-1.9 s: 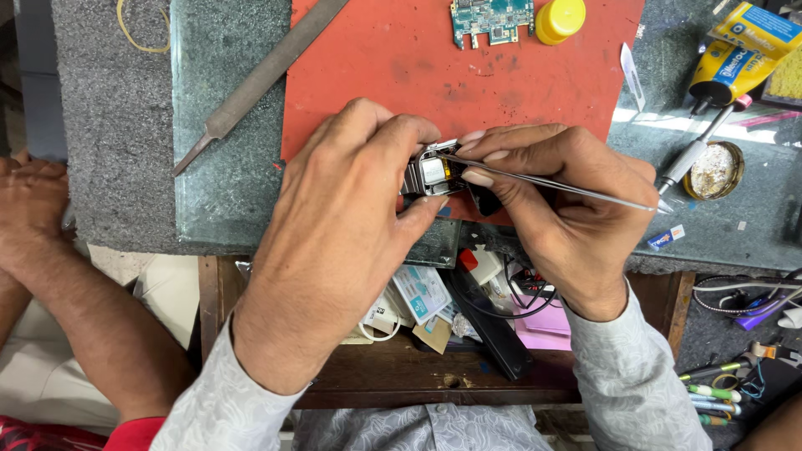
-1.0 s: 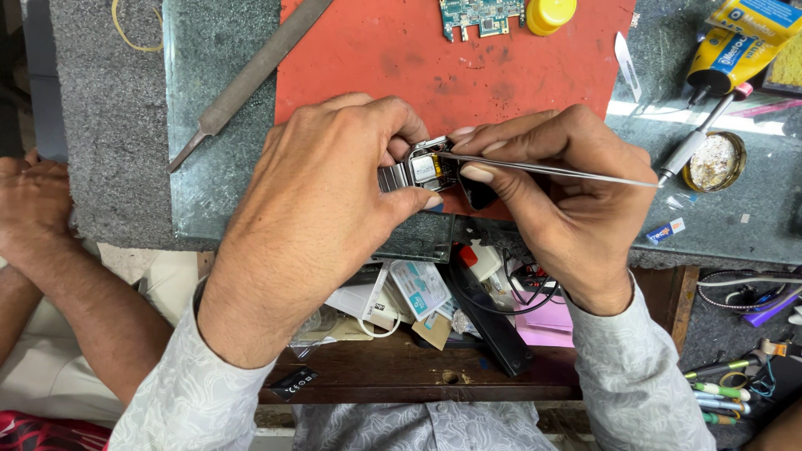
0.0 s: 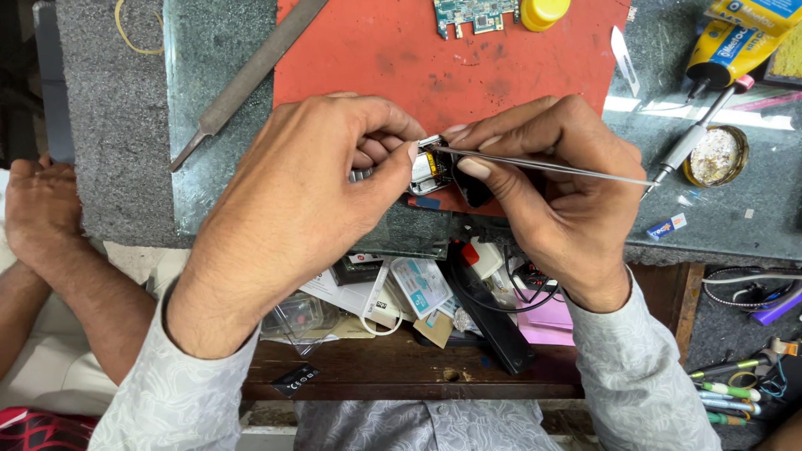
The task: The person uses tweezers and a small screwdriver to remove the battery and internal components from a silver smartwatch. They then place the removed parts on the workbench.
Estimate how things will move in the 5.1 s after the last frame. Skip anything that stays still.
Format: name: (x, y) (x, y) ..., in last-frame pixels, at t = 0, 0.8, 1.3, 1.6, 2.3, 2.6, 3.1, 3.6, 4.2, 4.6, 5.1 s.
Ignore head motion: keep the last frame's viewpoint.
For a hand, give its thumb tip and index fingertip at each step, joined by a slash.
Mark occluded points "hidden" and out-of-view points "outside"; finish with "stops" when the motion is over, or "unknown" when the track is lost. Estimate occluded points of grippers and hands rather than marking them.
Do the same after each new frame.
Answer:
metal tweezers: (544, 167) (526, 175) (543, 170) (531, 183) (520, 200) (531, 185) (532, 185) (530, 188) (530, 189) (528, 192) (533, 183)
left hand: (406, 155)/(410, 138) (409, 156)/(412, 135) (413, 187)/(421, 131) (434, 214)/(425, 131) (431, 207)/(423, 139) stops
right hand: (473, 153)/(501, 154) (467, 162)/(488, 170) (477, 162)/(504, 163) (467, 165)/(487, 162) (461, 166)/(475, 170) (473, 166)/(492, 171) stops

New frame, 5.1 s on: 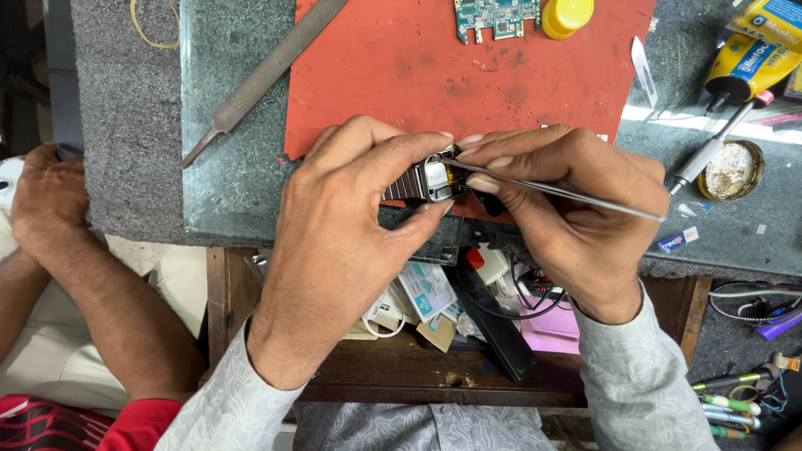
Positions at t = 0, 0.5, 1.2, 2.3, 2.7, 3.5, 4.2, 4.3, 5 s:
metal tweezers: (551, 189) (555, 190) (625, 153) (512, 265) (520, 257) (499, 270) (628, 194) (590, 133) (596, 203)
smartwatch display screen: (490, 200) (491, 202) (496, 178) (497, 183) (498, 181) (499, 183) (493, 185) stops
right hand: (493, 170)/(509, 174) (491, 169)/(510, 175) (606, 194)/(662, 86) (468, 230)/(485, 215) (481, 220)/(495, 206) (462, 221)/(483, 212) (573, 192)/(580, 161) (576, 187)/(612, 114) (511, 175)/(520, 153)

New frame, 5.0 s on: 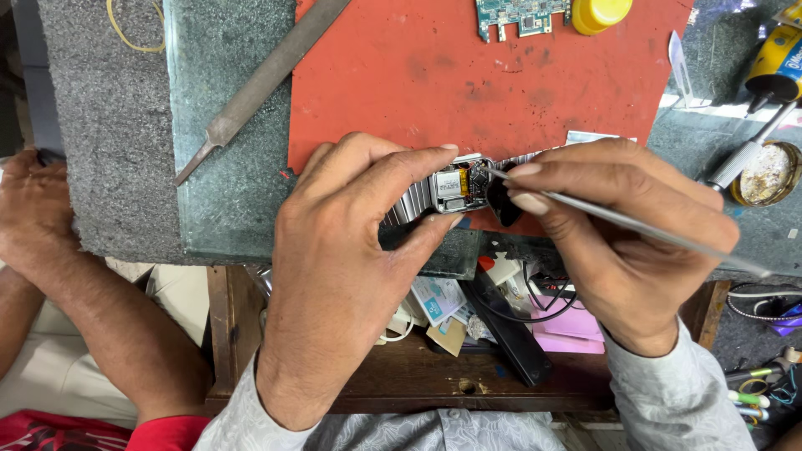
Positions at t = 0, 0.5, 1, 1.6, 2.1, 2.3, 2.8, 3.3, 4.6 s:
metal tweezers: (623, 220) (592, 204) (586, 194) (588, 190) (592, 190) (591, 191) (606, 193) (592, 214) (587, 220)
smartwatch display screen: (504, 200) (502, 211) (503, 211) (500, 214) stops
left hand: (454, 223)/(450, 151) (451, 227)/(445, 150) (450, 228)/(444, 152) (451, 227)/(445, 150) (453, 224)/(440, 161) (458, 223)/(441, 167) (446, 192)/(452, 153) stops
right hand: (527, 186)/(538, 163) (502, 186)/(507, 169) (503, 172)/(508, 163) (504, 173)/(511, 161) (509, 178)/(513, 170) (511, 178)/(513, 168) (509, 186)/(520, 172) (514, 196)/(507, 174) (516, 191)/(504, 175)

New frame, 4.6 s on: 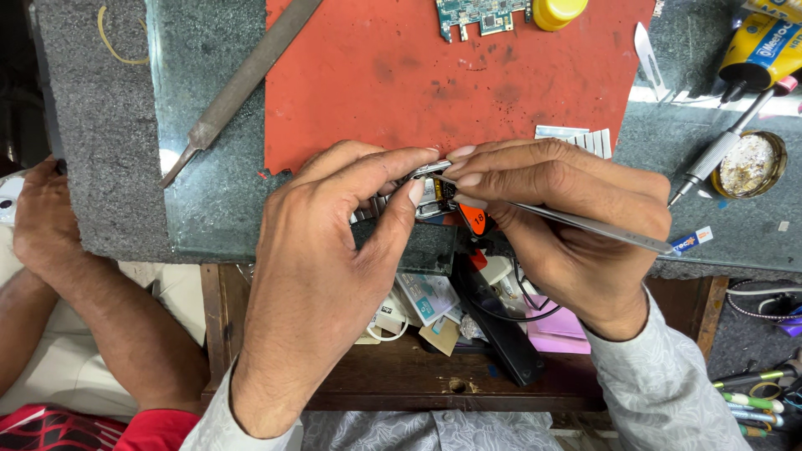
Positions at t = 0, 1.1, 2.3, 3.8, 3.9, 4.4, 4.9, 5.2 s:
metal tweezers: (554, 214) (545, 218) (539, 228) (542, 213) stops
left hand: (419, 189)/(425, 155) (419, 187)/(427, 149) (414, 189)/(425, 155) (427, 227)/(415, 159) stops
right hand: (488, 188)/(470, 171) (480, 194)/(469, 178) (479, 199)/(459, 188) (470, 194)/(471, 182) stops

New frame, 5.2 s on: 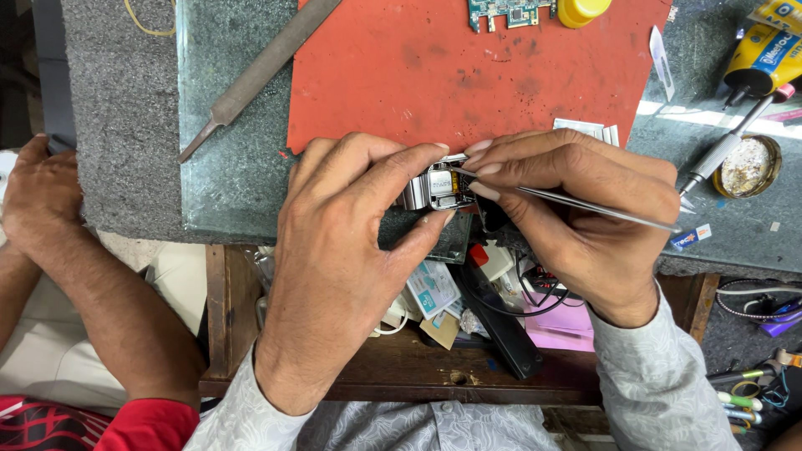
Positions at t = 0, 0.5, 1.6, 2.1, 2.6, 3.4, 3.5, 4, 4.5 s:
metal tweezers: (564, 200) (562, 205) (556, 208) (570, 193) (569, 198) (561, 208) (558, 208) (632, 216) (579, 223)
smartwatch display screen: (491, 213) (492, 214) (491, 217) (488, 211) (489, 211) (488, 215) (487, 216) (499, 197) (500, 199)
right hand: (490, 181)/(497, 170) (491, 184)/(493, 170) (483, 185)/(486, 171) (494, 183)/(503, 165) (496, 187)/(500, 170) (491, 190)/(489, 173) (492, 193)/(490, 176) (549, 159)/(553, 136) (500, 242)/(545, 173)

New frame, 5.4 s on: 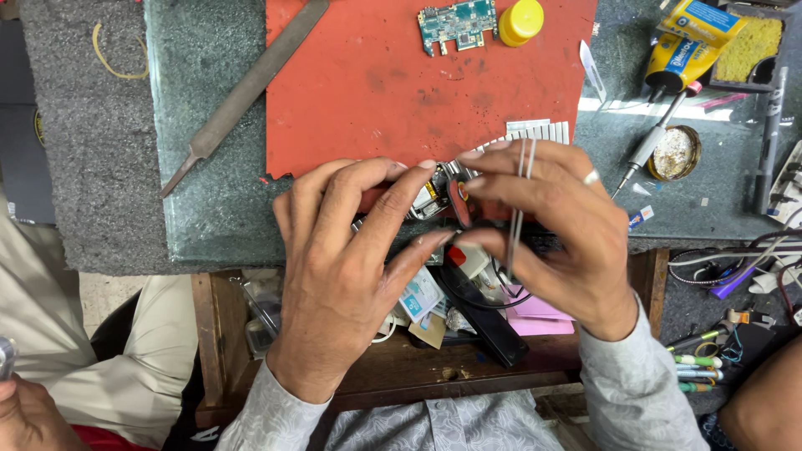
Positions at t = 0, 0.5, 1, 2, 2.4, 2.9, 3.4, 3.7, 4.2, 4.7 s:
metal tweezers: (520, 207) (533, 276) (539, 248) (544, 222) (546, 218) (571, 250) (502, 279) (486, 278) (492, 275) (502, 279)
left hand: (443, 245)/(426, 167) (456, 236)/(457, 176) (458, 239)/(462, 167) (435, 234)/(423, 164) (429, 231)/(417, 176) (432, 226)/(422, 152) (431, 230)/(425, 159) (430, 231)/(421, 159) (413, 215)/(439, 166) (418, 215)/(433, 179)
right hand: (458, 243)/(479, 188) (486, 288)/(488, 240) (479, 244)/(501, 211) (466, 242)/(507, 200) (466, 235)/(509, 193) (530, 229)/(519, 177) (460, 254)/(463, 234) (454, 244)/(452, 226) (459, 235)/(462, 219) (474, 242)/(469, 224)

